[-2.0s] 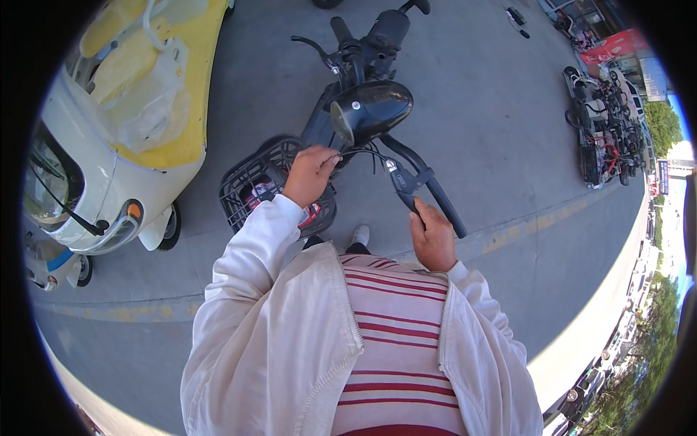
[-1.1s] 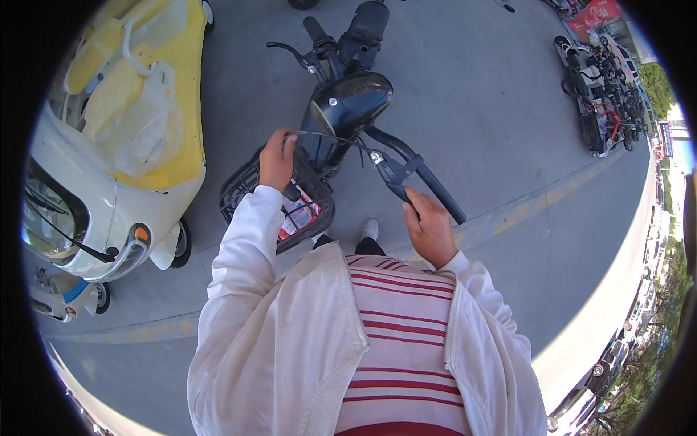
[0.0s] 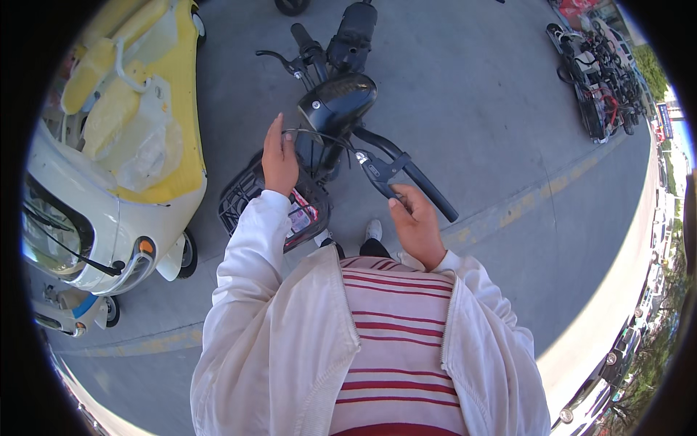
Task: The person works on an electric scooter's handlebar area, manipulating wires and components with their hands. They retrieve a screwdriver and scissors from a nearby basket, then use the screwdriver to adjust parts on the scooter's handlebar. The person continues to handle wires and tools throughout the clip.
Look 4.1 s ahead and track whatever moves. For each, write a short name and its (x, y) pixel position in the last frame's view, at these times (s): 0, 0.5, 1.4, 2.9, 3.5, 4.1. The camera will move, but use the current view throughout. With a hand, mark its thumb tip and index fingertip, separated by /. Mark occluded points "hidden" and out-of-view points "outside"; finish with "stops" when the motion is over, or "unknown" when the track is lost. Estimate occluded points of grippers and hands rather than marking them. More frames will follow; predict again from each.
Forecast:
thin black cable: (318, 134) (302, 130) (309, 133) stops
left hand: (286, 133)/(282, 117) (341, 157)/(349, 155) (358, 161)/(372, 174) (373, 174)/(390, 170) (366, 163)/(380, 162) (358, 162)/(371, 160)
right hand: (391, 204)/(392, 191) (420, 206)/(416, 192) (419, 203)/(416, 193) (428, 185)/(421, 172) (428, 154)/(409, 165) (387, 150)/(382, 165)

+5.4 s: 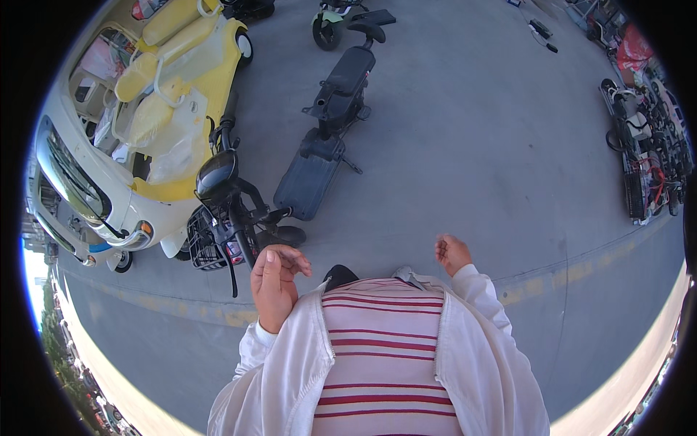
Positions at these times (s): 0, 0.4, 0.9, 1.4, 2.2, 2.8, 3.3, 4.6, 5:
left hand: (263, 250)/(289, 254) (350, 118)/(368, 126) outside outside outside outside outside outside outside
right hand: (444, 236)/(439, 239) (448, 150)/(440, 157) (527, 215)/(524, 220) (525, 60)/(524, 64) (503, 41)/(505, 43) outside outside outside outside

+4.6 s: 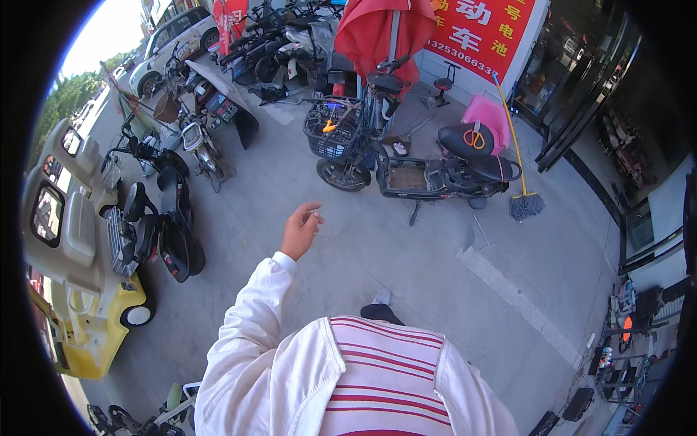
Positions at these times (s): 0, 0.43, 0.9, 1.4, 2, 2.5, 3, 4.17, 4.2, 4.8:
orange T-handle hex key: (330, 124) (330, 124) (327, 127) (323, 123) (329, 105) (324, 99) (291, 127) (313, 122) stops
blue-handled screwdriver: (337, 109) (337, 109) (337, 109) (337, 109) (334, 110) (326, 101) (292, 124) (313, 114) stops
left hand: (317, 214)/(322, 207) (317, 143)/(317, 142) (329, 128)/(323, 130) (323, 127)/(318, 126) (329, 109)/(330, 106) (324, 103)/(322, 98) (297, 120)/(297, 120) (323, 111)/(316, 116) (322, 110)/(316, 115) (315, 108)/(313, 116)
right hand: (451, 355)/(449, 357) (435, 199)/(434, 202) (433, 256)/(434, 261) (414, 187)/(414, 193) (423, 227)/(423, 234) (420, 216)/(420, 223) (423, 194)/(424, 200) (423, 213)/(424, 218) (424, 215)/(424, 221) (418, 205)/(419, 211)

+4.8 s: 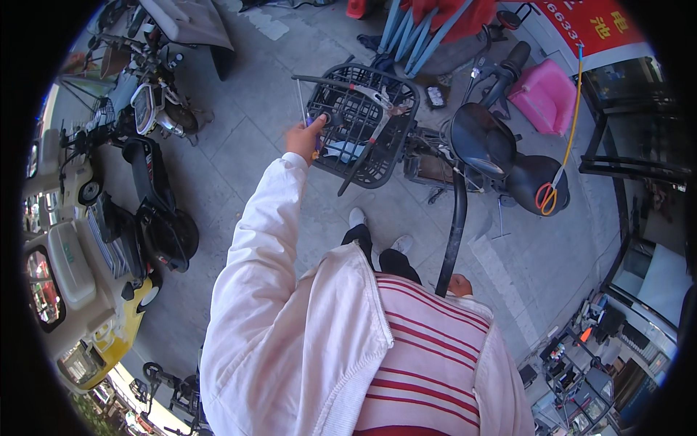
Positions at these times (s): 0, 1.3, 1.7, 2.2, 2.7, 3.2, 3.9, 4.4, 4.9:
orange T-handle hex key: (313, 150) (295, 202) (300, 306) (365, 339) (407, 392) (448, 421) outside outside (514, 435)
blue-handled screwdriver: (313, 131) (296, 200) (309, 305) (370, 335) (393, 389) (444, 419) outside outside (511, 433)
scissors with red and orange handles: (548, 194) (548, 194) (550, 192) (536, 201) (451, 273) (388, 380) outside outside outside
left hand: (324, 116)/(319, 127) (304, 182)/(306, 184) (300, 287)/(303, 287) (363, 322)/(363, 319) (388, 391)/(388, 386) (436, 428)/(435, 426) outside outside (519, 434)/(515, 435)
right hand: (449, 276)/(448, 277) (500, 242)/(503, 243) (537, 197)/(548, 197) (524, 202)/(527, 204) (447, 271)/(449, 262) (392, 374)/(388, 368) outside outside outside

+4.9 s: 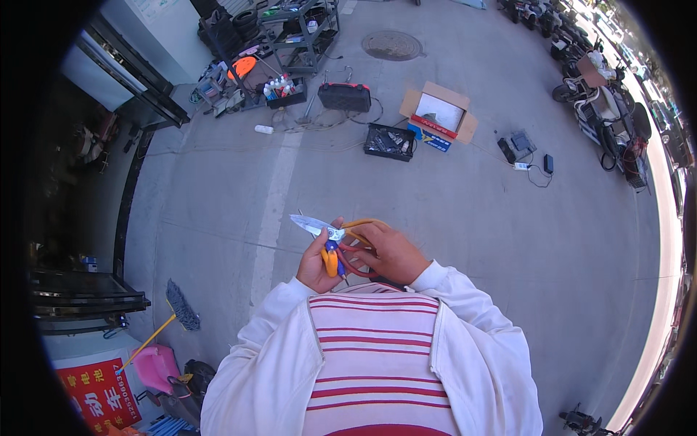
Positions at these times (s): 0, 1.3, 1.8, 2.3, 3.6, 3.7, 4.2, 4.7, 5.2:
orange T-handle hex key: (330, 261) (329, 7) outside outside outside outside (474, 7) (528, 38) (593, 117)
blue-handled screwdriver: (338, 262) (338, 10) outside outside outside outside (466, 3) (519, 34) (585, 109)
scissors with red and orange handles: (344, 240) (340, 4) outside outside outside outside (468, 2) (526, 35) (592, 114)
small black tape roll: hidden hidden hidden hidden hidden hidden hidden (495, 92) (521, 166)
left hand: (320, 230)/(342, 222) (323, 6)/(330, 4) outside outside outside outside (482, 10)/(476, 7) (535, 42)/(530, 39) (598, 123)/(594, 120)
right hand: (357, 257)/(355, 236) (423, 31)/(424, 33) outside outside (307, 9)/(301, 12) (314, 10)/(305, 12) (371, 33)/(360, 33) (500, 88)/(494, 96) (484, 131)/(470, 130)

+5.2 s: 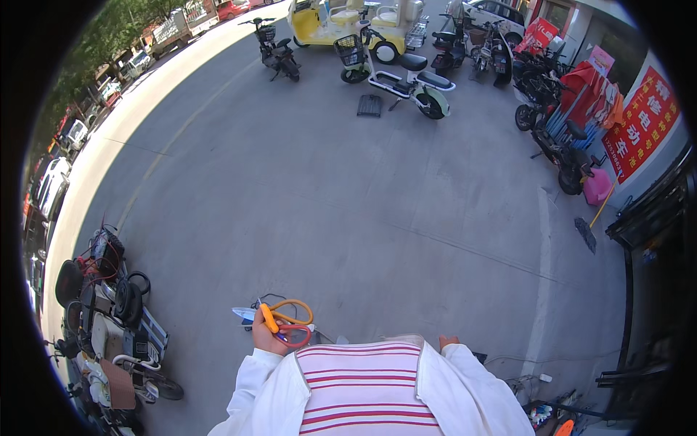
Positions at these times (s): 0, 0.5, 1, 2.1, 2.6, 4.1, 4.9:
orange T-handle hex key: (269, 318) (306, 192) (284, 150) (237, 82) (230, 63) (226, 45) (220, 39)
blue-handled screwdriver: (281, 336) (312, 208) (293, 160) hidden hidden (227, 46) (220, 40)
scissors with red and orange handles: (283, 320) (318, 195) (294, 151) (243, 82) (234, 65) (229, 45) (222, 39)
small black tape roll: (431, 281) (422, 207) (413, 157) (320, 96) (296, 83) (267, 47) (247, 38)
left hand: (260, 305)/(271, 312) (297, 180)/(306, 188) (278, 144)/(285, 146) (236, 80)/(241, 80) (228, 62)/(231, 63) (225, 44)/(227, 44) (219, 39)/(220, 39)
right hand: (441, 336)/(450, 341) (436, 301)/(438, 306) (406, 157)/(413, 159) (319, 96)/(325, 95) (291, 83)/(297, 83) (265, 48)/(268, 46) (245, 39)/(247, 38)

